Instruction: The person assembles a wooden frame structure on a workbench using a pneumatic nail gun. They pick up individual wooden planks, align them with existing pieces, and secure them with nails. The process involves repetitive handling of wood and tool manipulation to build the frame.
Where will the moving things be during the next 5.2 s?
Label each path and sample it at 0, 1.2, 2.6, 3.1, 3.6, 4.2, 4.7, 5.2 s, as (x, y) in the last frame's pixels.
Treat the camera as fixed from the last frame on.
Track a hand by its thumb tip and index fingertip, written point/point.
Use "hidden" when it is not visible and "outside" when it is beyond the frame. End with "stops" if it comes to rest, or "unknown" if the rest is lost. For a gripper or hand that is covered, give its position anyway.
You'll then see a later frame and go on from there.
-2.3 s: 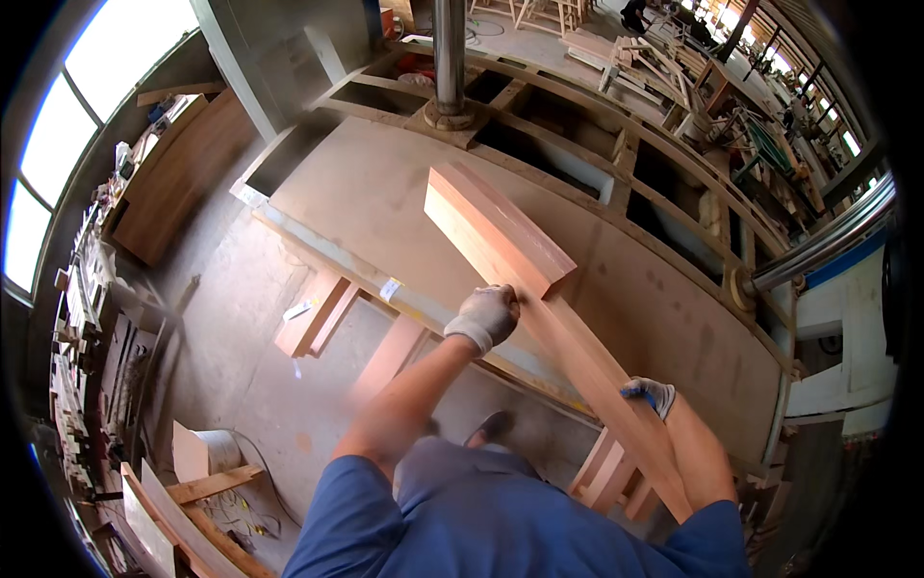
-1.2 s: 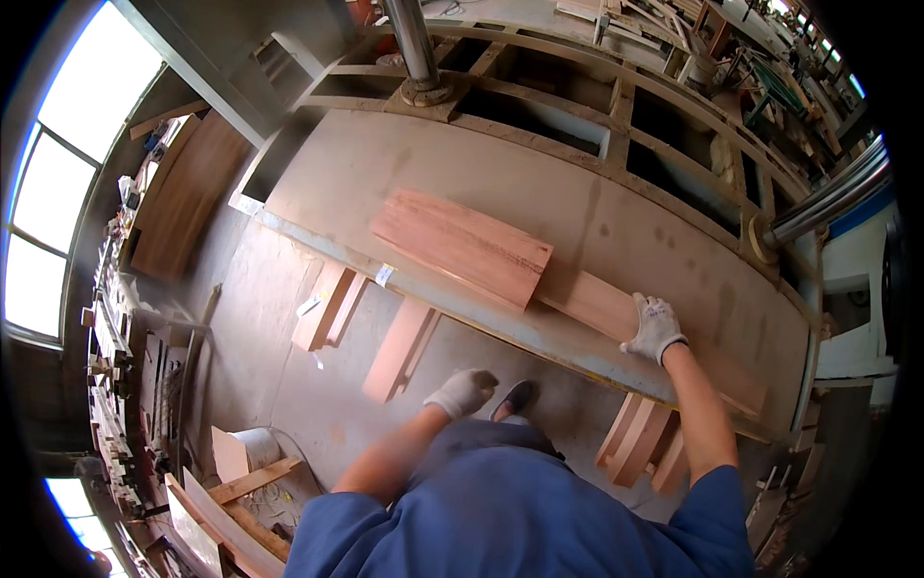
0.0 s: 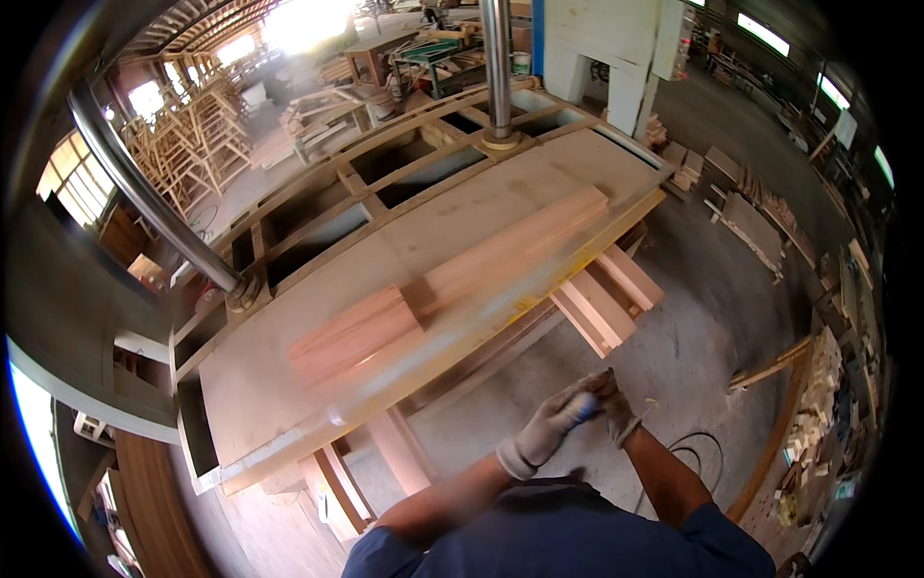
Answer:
left hand: (582, 400)/(606, 380) (698, 577)/(734, 557) outside outside outside unknown
right hand: (592, 386)/(574, 380) (745, 534)/(730, 505) outside outside outside unknown

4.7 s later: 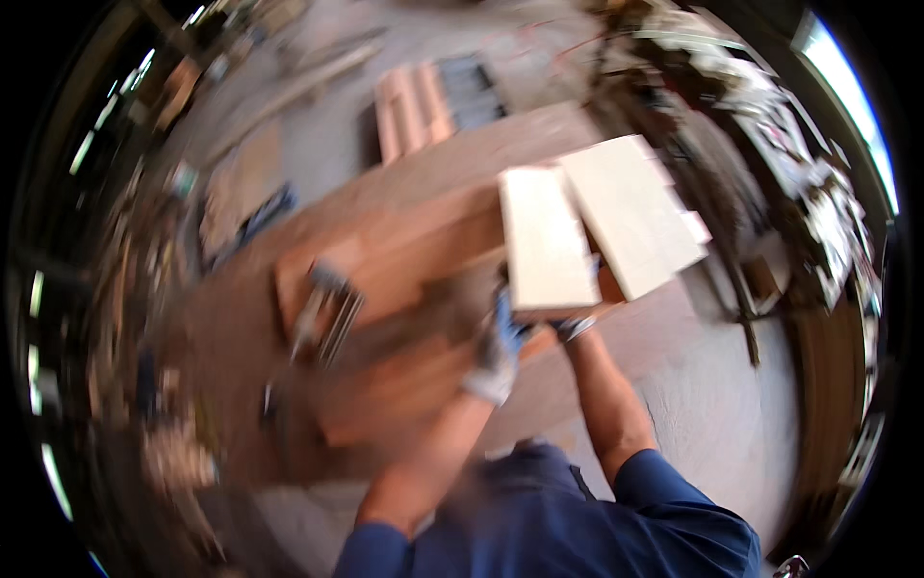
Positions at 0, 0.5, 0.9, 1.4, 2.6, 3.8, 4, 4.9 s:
short thick wooden board: (546, 241) (503, 271) (365, 401) (371, 399) (384, 391) (392, 387) stops
left hand: (496, 289)/(519, 280) (439, 396)/(462, 392) (299, 422)/(311, 407) (317, 421)/(329, 414) (356, 441)/(324, 408) (360, 435)/(329, 406) (359, 434)/(329, 406) (371, 431)/(348, 402)
right hand: (588, 248)/(537, 236) (553, 324)/(534, 291) (452, 415)/(402, 364) (442, 404)/(397, 362) (483, 384)/(457, 348) (488, 381)/(462, 345) (487, 381)/(461, 344) (351, 324)/(375, 310)

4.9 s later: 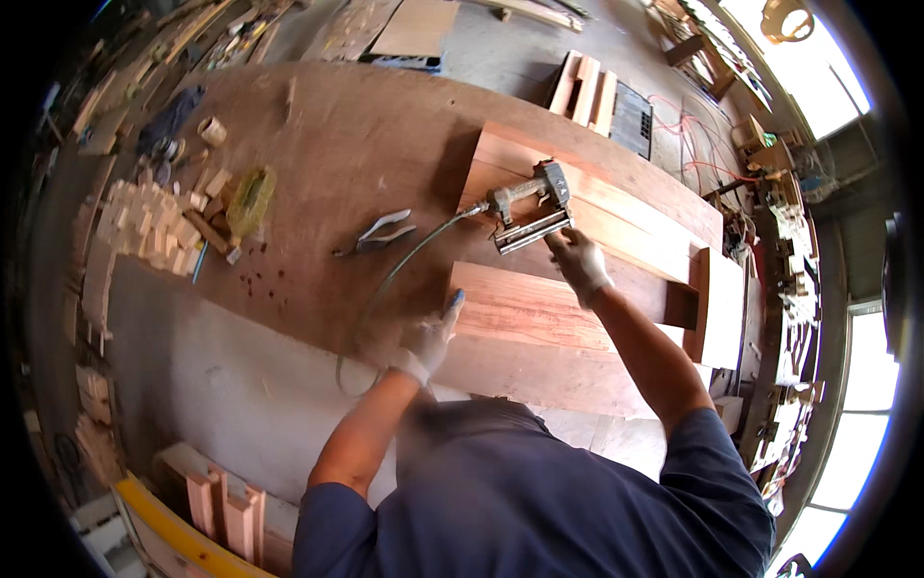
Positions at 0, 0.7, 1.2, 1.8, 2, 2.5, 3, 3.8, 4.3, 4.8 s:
short thick wooden board: (527, 308) (504, 313) (500, 312) (506, 319) (505, 322) (511, 330) (510, 332) (503, 332) (480, 327) (497, 309)
gray pneumatic nail gun: (531, 201) (525, 186) (502, 176) (448, 248) (441, 263) (432, 281) (430, 283) (431, 283) (437, 252) (461, 232)
left hand: (449, 333)/(460, 294) (407, 364)/(378, 343) (466, 332)/(459, 292) (467, 328)/(478, 295) (469, 329)/(480, 298) (485, 324)/(479, 315) (482, 325)/(481, 309) (472, 327)/(483, 302) (452, 336)/(448, 302) (457, 326)/(473, 299)
right hand: (547, 234)/(555, 236) (509, 163)/(506, 172) (520, 209)/(516, 188) (469, 273)/(478, 267) (463, 282)/(473, 270) (456, 293)/(465, 288) (453, 294)/(465, 288) (455, 293)/(466, 288) (457, 274)/(464, 264) (479, 256)/(491, 245)

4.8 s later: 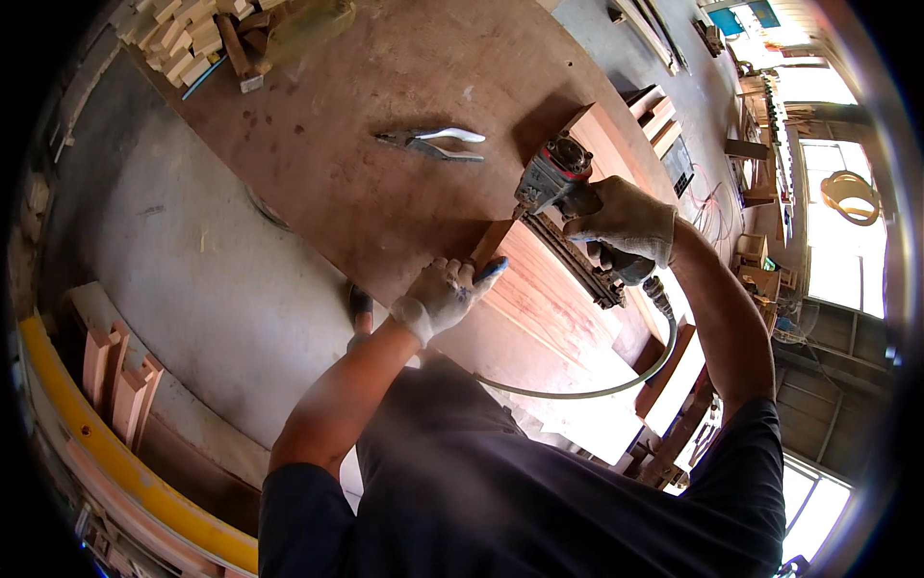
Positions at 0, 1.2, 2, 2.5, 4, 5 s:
short thick wooden board: (546, 293) (569, 304) (600, 322) (612, 334) (610, 334) hidden
gray pneumatic nail gun: (563, 199) (621, 211) (627, 388) (598, 381) (597, 370) (597, 369)
left hand: (469, 282)/(502, 263) (536, 343)/(563, 300) (552, 352)/(597, 311) (542, 347)/(586, 306) (542, 348)/(578, 309) unknown
right hand: (566, 235)/(578, 229) (617, 241)/(616, 238) (617, 407)/(620, 396) (592, 397)/(590, 387) (594, 383)/(591, 382) (594, 382)/(589, 382)

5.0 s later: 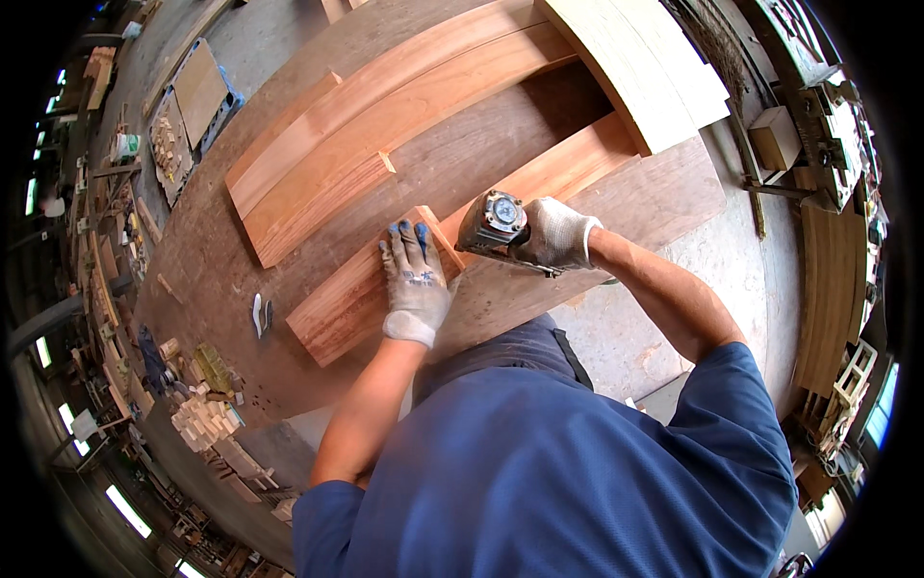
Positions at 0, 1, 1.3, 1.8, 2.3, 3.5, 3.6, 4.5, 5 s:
gray pneumatic nail gun: (500, 231) (495, 220) (508, 238) (505, 244) (503, 243) (474, 198) (471, 197) (468, 198) (479, 207)
right hand: (508, 251)/(520, 244) (508, 241)/(518, 234) (518, 258)/(528, 251) (518, 261)/(523, 255) (518, 262)/(522, 252) (477, 223)/(490, 220) (479, 224)/(488, 220) (481, 222)/(488, 218) (480, 230)/(500, 225)

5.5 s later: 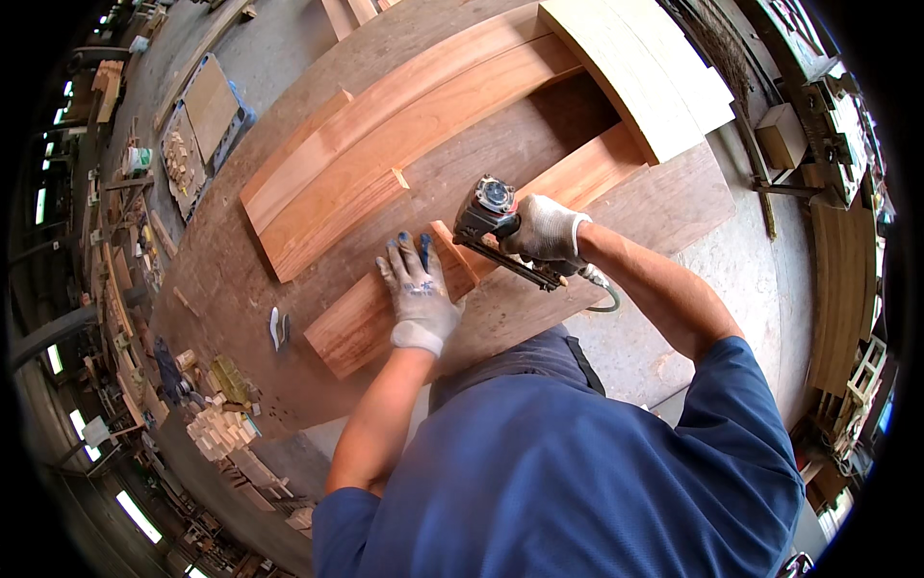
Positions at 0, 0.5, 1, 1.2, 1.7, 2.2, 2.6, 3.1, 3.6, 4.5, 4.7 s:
short thick wooden board: (387, 302) (387, 300) (397, 298) (389, 310) (386, 305) (375, 317) (399, 292) stops
gray pneumatic nail gun: (492, 223) (509, 217) (458, 228) (389, 264) (274, 317) (272, 338) (282, 338) (285, 337) (287, 336) (291, 345) (287, 345)
right hand: (501, 247)/(511, 239) (515, 244)/(527, 244) (465, 257)/(467, 244) (400, 294)/(404, 275) (290, 338)/(298, 324) (281, 351)/(287, 335) (290, 344)/(294, 335) (289, 341)/(294, 331) (291, 340)/(294, 328) (295, 351)/(298, 337) (293, 353)/(298, 340)

